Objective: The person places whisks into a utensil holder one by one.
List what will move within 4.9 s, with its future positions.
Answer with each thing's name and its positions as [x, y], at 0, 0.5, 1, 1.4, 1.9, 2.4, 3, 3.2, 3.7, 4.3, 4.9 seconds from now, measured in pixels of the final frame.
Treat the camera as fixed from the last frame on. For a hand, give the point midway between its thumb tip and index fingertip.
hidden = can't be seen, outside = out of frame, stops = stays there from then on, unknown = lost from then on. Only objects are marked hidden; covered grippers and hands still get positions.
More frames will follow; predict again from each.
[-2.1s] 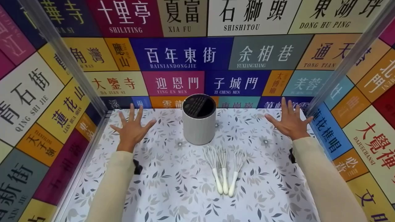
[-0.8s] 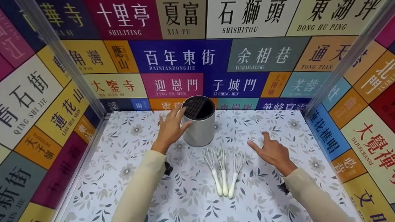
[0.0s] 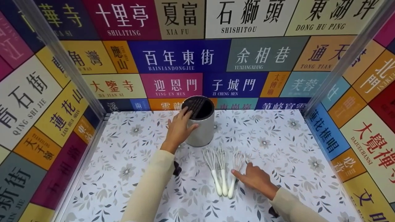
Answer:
white-handled wire whisk: [235, 174] [235, 174] [235, 174] [235, 171] [236, 165] [235, 155] [231, 142] [230, 137] [225, 124] [222, 108] [219, 100]
right hand: [245, 165] [238, 173] [238, 173] [238, 169] [238, 162] [237, 152] [234, 140] [232, 135] [228, 123] [224, 108] [222, 98]

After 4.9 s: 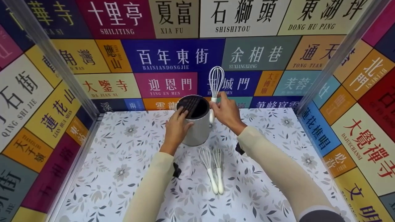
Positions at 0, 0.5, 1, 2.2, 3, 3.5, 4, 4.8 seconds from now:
white-handled wire whisk: [214, 99] [212, 91] [209, 86] [205, 99] [202, 103] [202, 106] [202, 110] [202, 110]
right hand: [217, 97] [215, 90] [211, 85] [209, 99] [208, 101] [208, 102] [212, 107] [226, 117]

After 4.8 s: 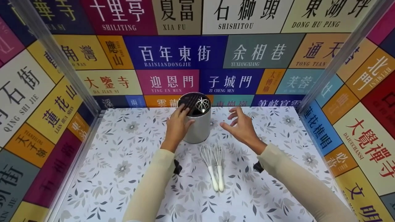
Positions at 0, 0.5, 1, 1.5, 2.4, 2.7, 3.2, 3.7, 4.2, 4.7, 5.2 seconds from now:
white-handled wire whisk: [219, 167] [219, 167] [219, 167] [219, 167] [220, 167] [219, 160] [220, 143] [220, 123] [223, 104] [222, 89] [217, 84]
right hand: [228, 115] [227, 135] [225, 151] [224, 160] [224, 163] [224, 156] [224, 140] [224, 121] [227, 104] [226, 89] [221, 84]

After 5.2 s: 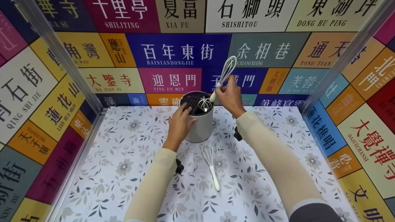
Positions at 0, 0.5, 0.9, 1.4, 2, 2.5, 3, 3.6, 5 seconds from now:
white-handled wire whisk: [220, 83] [215, 87] [212, 92] [211, 92] [205, 93] stops
right hand: [224, 83] [218, 85] [215, 89] [215, 90] [212, 87] [211, 86] [217, 86] [225, 98] [216, 160]

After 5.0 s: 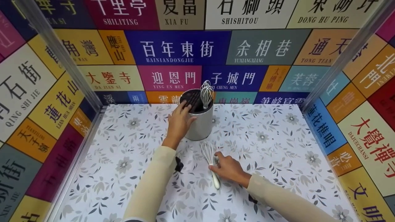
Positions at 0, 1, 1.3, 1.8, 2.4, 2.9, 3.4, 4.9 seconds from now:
white-handled wire whisk: [211, 165] [212, 165] [211, 163] [211, 149] [209, 119] [205, 98] [204, 90] [201, 102]
right hand: [215, 157] [217, 161] [216, 158] [215, 144] [215, 116] [212, 94] [210, 87] [209, 96]

